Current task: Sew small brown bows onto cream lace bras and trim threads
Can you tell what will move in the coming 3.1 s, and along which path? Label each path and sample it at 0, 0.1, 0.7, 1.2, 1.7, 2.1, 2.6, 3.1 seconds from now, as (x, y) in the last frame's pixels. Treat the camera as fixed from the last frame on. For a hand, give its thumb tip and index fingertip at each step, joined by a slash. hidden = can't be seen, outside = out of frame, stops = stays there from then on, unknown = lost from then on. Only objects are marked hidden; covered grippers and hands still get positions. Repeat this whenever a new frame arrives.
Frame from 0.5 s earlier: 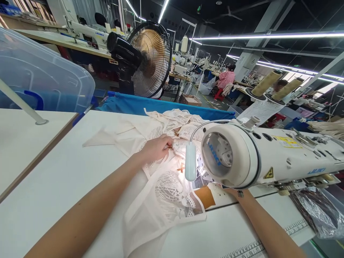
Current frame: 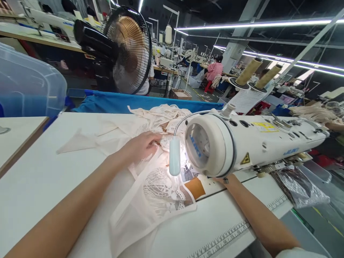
cream lace bra: (157, 191) (156, 191) (159, 199) (145, 214) (142, 217) (144, 232) (160, 160) (157, 160)
left hand: (155, 145)/(160, 141) (158, 151)/(159, 153) (169, 182)/(168, 178) (162, 183)/(176, 170) (167, 181)/(172, 171) (168, 193)/(173, 176) (169, 156)/(168, 158) outside

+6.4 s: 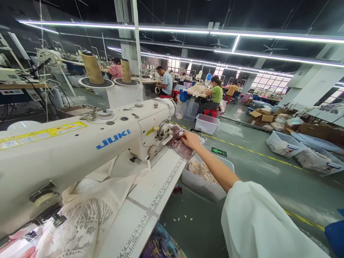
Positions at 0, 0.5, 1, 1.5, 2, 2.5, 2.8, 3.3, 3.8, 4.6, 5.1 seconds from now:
small brown bow: hidden (183, 136) (144, 177) outside outside outside outside outside outside outside outside
right hand: (182, 138)/(182, 137) (186, 136)/(185, 138) (141, 176)/(149, 176) outside (47, 249)/(48, 257) (35, 253)/(49, 246) (43, 244)/(55, 241) (33, 255)/outside (33, 254)/(52, 253) (47, 247)/(57, 252) (52, 241)/(55, 249)

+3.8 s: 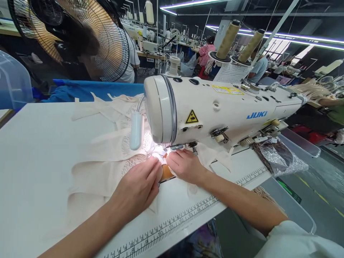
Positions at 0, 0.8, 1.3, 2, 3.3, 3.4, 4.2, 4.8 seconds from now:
left hand: (156, 177)/(164, 168) (157, 176)/(165, 164) (160, 175)/(164, 164) (161, 176)/(165, 164) (162, 167)/(167, 157) stops
right hand: (169, 158)/(171, 164) (171, 159)/(172, 165) (173, 158)/(171, 163) (171, 168)/(168, 161) (176, 156)/(174, 155) (176, 155)/(174, 156) (175, 156)/(174, 156) (177, 155)/(177, 158)

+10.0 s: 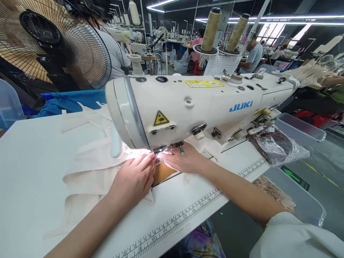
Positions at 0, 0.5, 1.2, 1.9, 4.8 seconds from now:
cream lace bra: (120, 167) (120, 167) (121, 169) (119, 169) (106, 165)
left hand: (152, 169)/(157, 160) (152, 169)/(157, 159) (153, 169)/(158, 161) (152, 170)/(158, 161) outside
right hand: (167, 156)/(167, 159) (167, 156)/(166, 158) (166, 159)/(164, 156) (167, 158)/(164, 157) outside

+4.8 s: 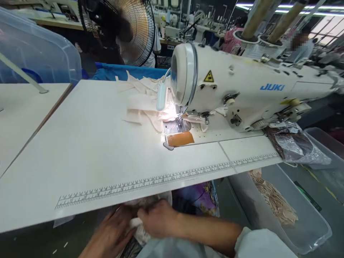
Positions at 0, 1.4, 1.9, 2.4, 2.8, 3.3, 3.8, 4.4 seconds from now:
cream lace bra: (140, 222) hidden hidden (186, 138) (166, 131) (161, 128) stops
small brown bow: hidden hidden hidden (297, 131) (176, 134) (180, 131) stops
right hand: (144, 223)/(144, 214) (287, 135)/(280, 135) (286, 135)/(282, 136) (297, 137)/(290, 137) (181, 137)/(181, 139) (183, 131)/(187, 134) (185, 132)/(186, 134) (186, 138)/(182, 134)

